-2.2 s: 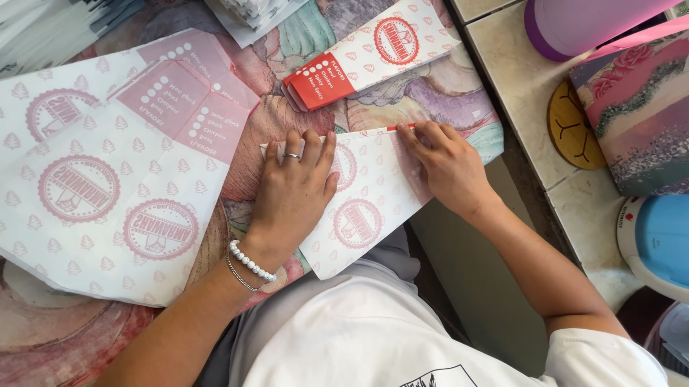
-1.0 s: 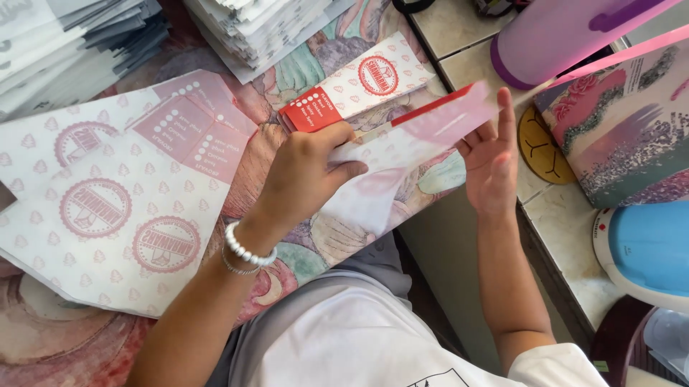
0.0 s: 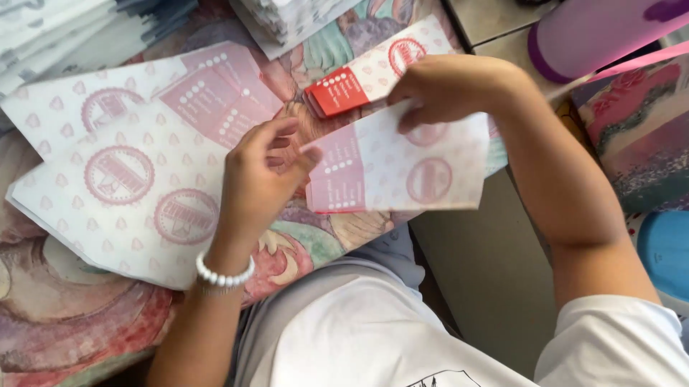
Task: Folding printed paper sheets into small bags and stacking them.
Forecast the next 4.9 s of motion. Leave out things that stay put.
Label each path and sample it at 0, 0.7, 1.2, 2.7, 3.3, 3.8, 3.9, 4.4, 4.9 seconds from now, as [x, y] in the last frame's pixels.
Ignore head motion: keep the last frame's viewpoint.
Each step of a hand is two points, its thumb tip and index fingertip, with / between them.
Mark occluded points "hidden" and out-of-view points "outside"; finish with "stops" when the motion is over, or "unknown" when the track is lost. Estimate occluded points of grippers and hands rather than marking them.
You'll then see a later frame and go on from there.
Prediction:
printed paper wrapper sheet: [396, 161] [377, 152] [392, 162] [388, 173] stops
left hand: [317, 152]/[295, 123] [300, 157]/[303, 149] [316, 192]/[325, 189] [316, 224]/[331, 218] [324, 220]/[333, 217] [323, 215]/[331, 208] stops
right hand: [408, 131]/[392, 114] [364, 196]/[369, 197] [348, 227]/[335, 214] [358, 210]/[354, 208] [380, 207]/[375, 202] [402, 203]/[396, 198] [402, 203]/[397, 198] [411, 202]/[407, 195] [382, 206]/[381, 203]

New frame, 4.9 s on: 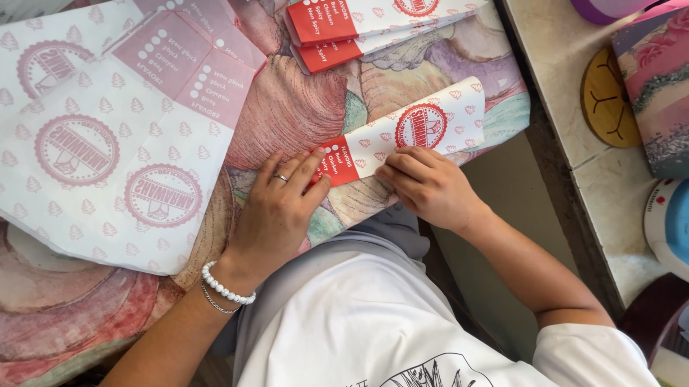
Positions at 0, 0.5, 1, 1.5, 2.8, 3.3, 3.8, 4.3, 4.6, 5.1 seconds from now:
left hand: [320, 189]/[328, 180] [317, 186]/[325, 178] [313, 196]/[324, 182] [314, 195]/[326, 187] [318, 199]/[343, 184] [319, 199]/[347, 179] [329, 184]/[342, 184] [337, 184]/[350, 175] [336, 185]/[353, 180] [345, 184]/[359, 172]
right hand: [383, 175]/[382, 172] [405, 171]/[401, 166] [421, 167]/[419, 160] [346, 158]/[338, 138] [451, 165]/[432, 158] [461, 154]/[442, 151] [450, 156]/[445, 152] [433, 158]/[427, 147] [449, 155]/[426, 154] [428, 141]/[416, 129]

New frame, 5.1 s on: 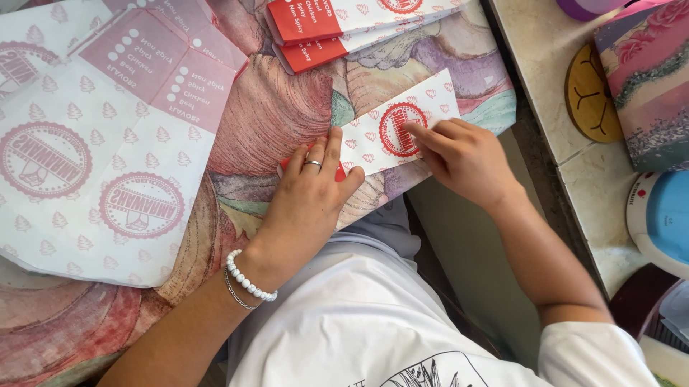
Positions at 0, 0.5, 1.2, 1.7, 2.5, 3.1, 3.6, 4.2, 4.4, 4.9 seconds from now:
printed paper wrapper sheet: [381, 137] [381, 138] [386, 135] [384, 136] outside outside outside outside stops
stack of folded red-and-white paper bags: [363, 22] [363, 22] [363, 22] [363, 22] [363, 20] [370, 21] [378, 7] stops
left hand: [337, 187]/[350, 174] [335, 193]/[355, 179] [325, 181]/[325, 188] [306, 177]/[335, 123] [348, 55]/outside [324, 64]/[323, 20] [320, 50]/[323, 53] [329, 89]/[332, 58] [329, 81]/[332, 57] [326, 66]/[326, 67]
right hand: [419, 141]/[407, 129] [428, 82]/[448, 110] [458, 161]/[431, 155] [450, 108]/[491, 74] [393, 51]/outside [390, 51]/outside [362, 60]/[356, 57] [369, 65]/[352, 62] [385, 51]/[369, 57] [438, 40]/[413, 31]

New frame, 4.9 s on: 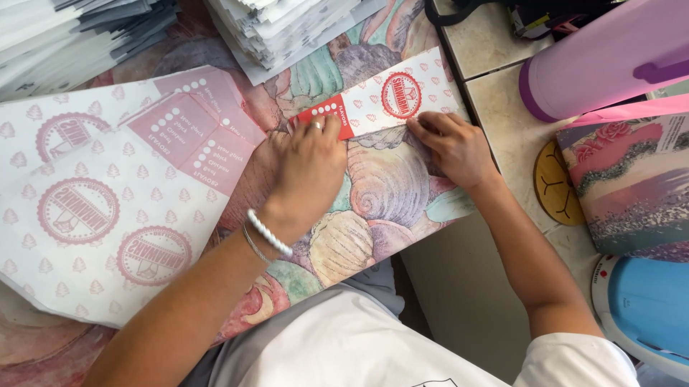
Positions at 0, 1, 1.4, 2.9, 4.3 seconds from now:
printed paper wrapper sheet: [377, 102] [378, 103] [371, 99] [379, 75] [379, 75]
printed paper wrapper sheet: [121, 217] [121, 217] [121, 217] [153, 211] [237, 243]
stack of folded red-and-white paper bags: [377, 110] [378, 115] [364, 115] [377, 85] [377, 85]
left hand: [331, 149]/[331, 149] [318, 182]/[319, 162] [147, 264]/[116, 256] [98, 274]/[76, 267] [31, 326]/[134, 243]
right hand: [427, 133]/[407, 124] [416, 126]/[410, 121] [373, 148]/[344, 68] [199, 212]/[197, 187] [311, 307]/[283, 276]

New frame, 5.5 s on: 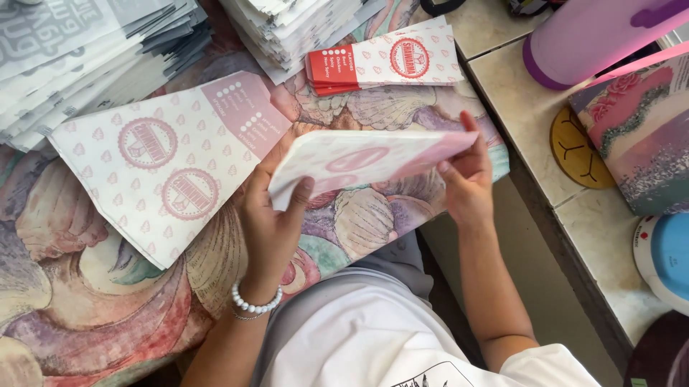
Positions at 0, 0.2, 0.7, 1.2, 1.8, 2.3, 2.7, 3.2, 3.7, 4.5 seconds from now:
printed paper wrapper sheet: [368, 161] [368, 159] [367, 149] [346, 153] [373, 215] [374, 209] [371, 211] [372, 211] [373, 212] [378, 210]
left hand: [306, 173]/[293, 163] [304, 181]/[297, 170] [304, 172]/[300, 162] [300, 174]/[303, 172] [320, 169]/[322, 156] [313, 157]/[317, 161] [306, 162]/[314, 164] [296, 174]/[299, 177] [331, 187]/[341, 164] [340, 186]/[363, 161]
right hand: [433, 164]/[467, 116] [437, 155]/[464, 120] [424, 168]/[443, 123] [379, 119]/[384, 116] [364, 161]/[363, 160] [364, 157]/[361, 155] [366, 163]/[361, 163] [371, 165]/[348, 166] [380, 158]/[360, 165] [432, 163]/[409, 163]

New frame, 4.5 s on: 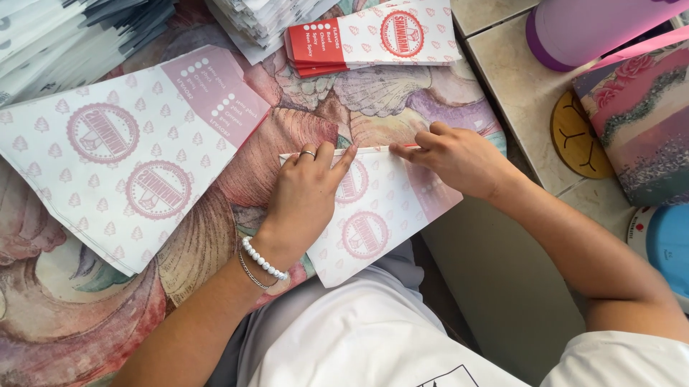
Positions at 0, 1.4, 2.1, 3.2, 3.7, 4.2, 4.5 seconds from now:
left hand: [327, 180]/[352, 151] [340, 186]/[362, 152] [360, 177]/[384, 145] [349, 185]/[341, 150] [352, 187]/[348, 151] [352, 187]/[355, 150] [351, 187]/[354, 154]
right hand: [426, 152]/[401, 152] [425, 160]/[399, 153] [428, 166]/[411, 148] [434, 178]/[408, 147] [436, 175]/[410, 146] [434, 170]/[412, 146] [449, 156]/[427, 144]

